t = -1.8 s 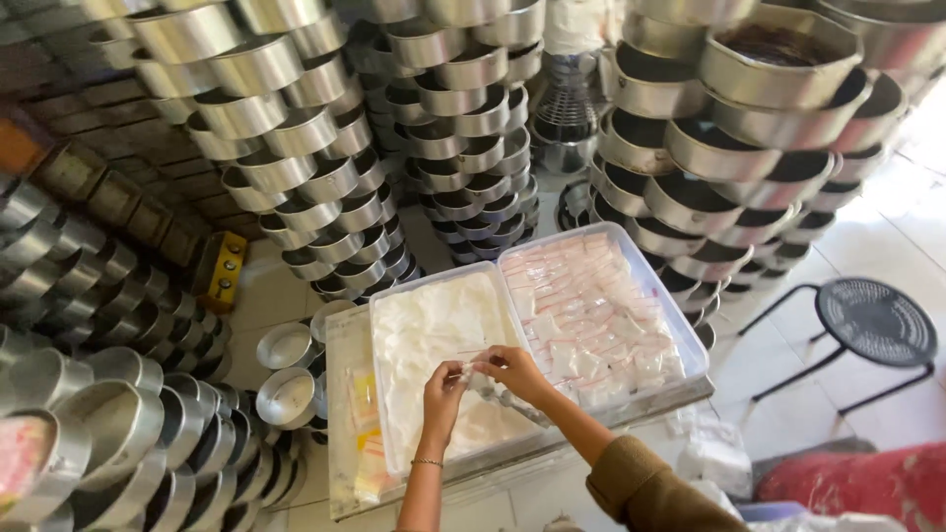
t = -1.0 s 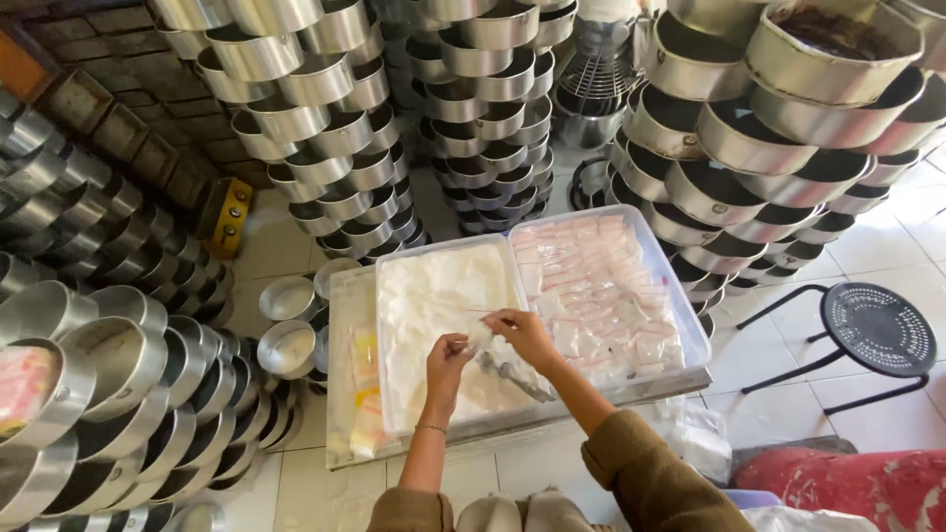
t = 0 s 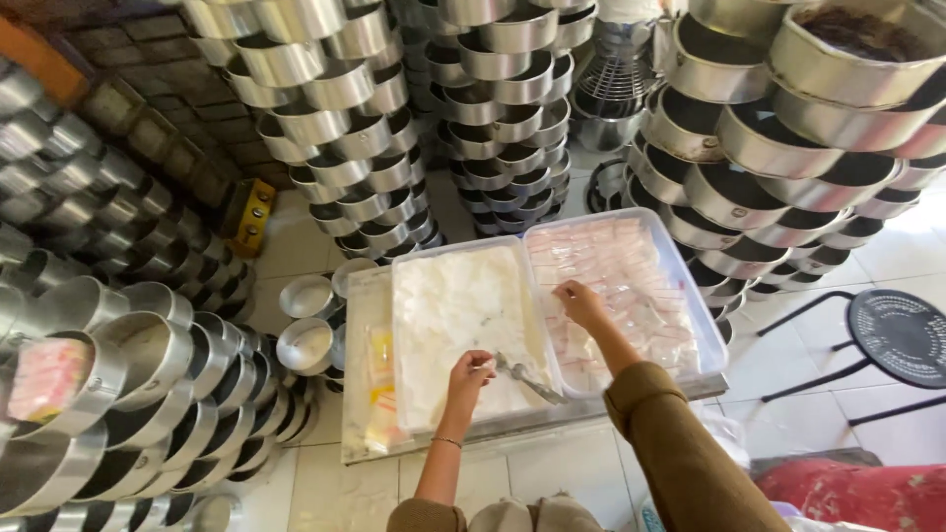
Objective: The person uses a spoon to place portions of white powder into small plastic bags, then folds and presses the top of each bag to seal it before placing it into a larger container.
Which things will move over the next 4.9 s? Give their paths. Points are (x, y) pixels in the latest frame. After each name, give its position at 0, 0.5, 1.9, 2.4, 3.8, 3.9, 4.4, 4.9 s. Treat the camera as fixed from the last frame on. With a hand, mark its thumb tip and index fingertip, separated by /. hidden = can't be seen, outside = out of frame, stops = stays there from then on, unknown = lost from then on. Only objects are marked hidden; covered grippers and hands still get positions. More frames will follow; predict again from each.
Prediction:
small plastic zip bag with white powder: hidden hidden hidden (389, 421) (448, 370) (456, 366) (476, 362) (481, 363)
left hand: (492, 368)/(490, 356) (482, 380)/(484, 370) (423, 379)/(429, 382) (398, 429)/(382, 414) (455, 363)/(449, 359) (462, 361)/(459, 357) (479, 360)/(474, 362) (486, 358)/(480, 358)
right hand: (555, 291)/(556, 291) (557, 304)/(554, 291) (510, 316)/(506, 302) (471, 356)/(463, 348) (461, 364)/(467, 368) (470, 368)/(471, 365) (486, 367)/(485, 357) (491, 368)/(489, 364)

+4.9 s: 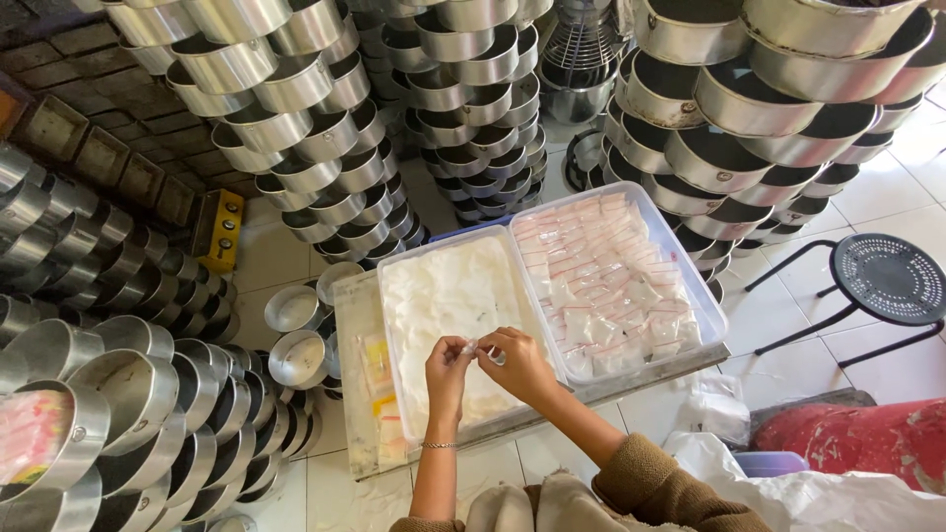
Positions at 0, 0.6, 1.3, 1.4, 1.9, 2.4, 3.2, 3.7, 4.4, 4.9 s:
small plastic zip bag with white powder: (470, 350) (474, 352) (461, 356) (459, 356) (446, 364) (421, 362) (416, 366) (416, 364) (413, 358) (440, 343)
small metal spoon: (522, 372) (522, 372) (522, 372) (515, 376) (515, 383) (509, 390) (495, 376) (496, 365) (490, 373) (502, 366)
left hand: (474, 345)/(468, 346) (480, 349)/(471, 350) (466, 354)/(467, 349) (463, 355)/(464, 352) (451, 364)/(450, 356) (428, 356)/(426, 348) (419, 365)/(420, 355) (420, 367)/(415, 359) (418, 358)/(414, 352) (444, 344)/(439, 341)
right hand: (480, 354)/(478, 351) (481, 351)/(483, 351) (521, 362)/(527, 358) (535, 372)/(536, 367) (536, 363)/(537, 358) (530, 324)/(523, 324) (521, 325)/(510, 330) (528, 312)/(517, 318) (520, 312)/(509, 319) (519, 294)/(510, 301)

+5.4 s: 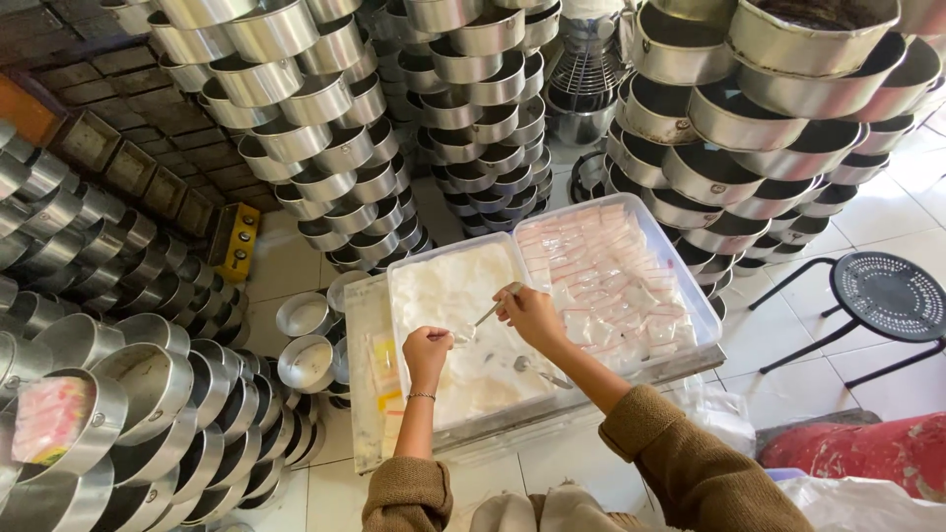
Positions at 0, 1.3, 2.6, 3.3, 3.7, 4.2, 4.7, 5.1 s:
small plastic zip bag with white powder: (448, 338) (447, 336) (434, 341) (422, 342) (423, 341) (430, 341) (442, 337) (447, 337)
small metal spoon: (485, 316) (451, 323) (507, 318) (486, 333) (489, 330) (494, 324) (489, 311) (481, 310)
left hand: (451, 343)/(448, 336) (459, 338)/(450, 328) (432, 342)/(430, 332) (423, 344)/(421, 329) (420, 341)/(417, 328) (426, 340)/(424, 329) (441, 338)/(441, 326) (448, 335)/(448, 327)
right hand: (506, 295)/(498, 301) (464, 329)/(465, 326) (527, 315)/(518, 310) (513, 319)/(501, 321) (520, 312)/(507, 317) (525, 306)/(513, 310) (522, 287)/(509, 294) (504, 288)/(495, 297)

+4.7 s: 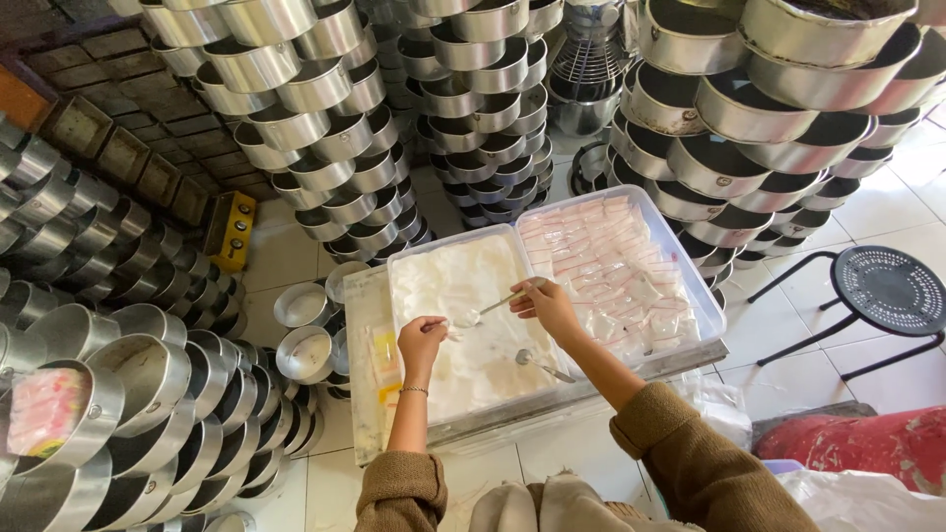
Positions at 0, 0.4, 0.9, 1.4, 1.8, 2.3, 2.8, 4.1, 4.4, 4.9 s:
small plastic zip bag with white powder: (446, 331) (451, 331) (463, 328) (457, 326) (458, 322) (458, 325) (469, 325) stops
small metal spoon: (495, 306) (488, 306) (469, 309) (460, 310) (463, 302) (524, 339) (530, 372) stops
left hand: (445, 332)/(445, 320) (452, 329)/(451, 321) (460, 323)/(458, 316) (460, 323)/(456, 314) (459, 322)/(454, 312) (453, 325)/(454, 317) (464, 325)/(463, 319) (470, 333)/(467, 317) (480, 337)/(473, 329) (471, 319)/(465, 313)
right hand: (528, 282)/(515, 288) (511, 283)/(501, 292) (471, 298)/(472, 298) (471, 310)/(467, 308) (469, 301)/(461, 292) (530, 327)/(533, 327) (520, 345)/(519, 332) (485, 300)/(479, 300) (487, 294)/(482, 294) (484, 306)/(482, 305)

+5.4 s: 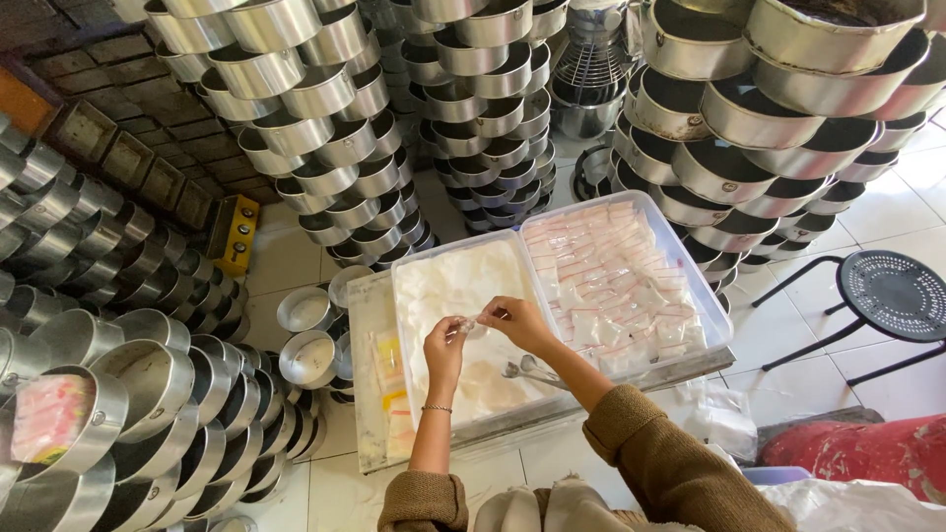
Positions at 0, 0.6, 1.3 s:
small plastic zip bag with white powder: (473, 328) (506, 318) (561, 287)
left hand: (468, 329)/(466, 321) (499, 316)/(494, 308) (556, 287)/(554, 281)
right hand: (481, 323)/(483, 318) (516, 319)/(515, 312) (576, 284)/(573, 280)

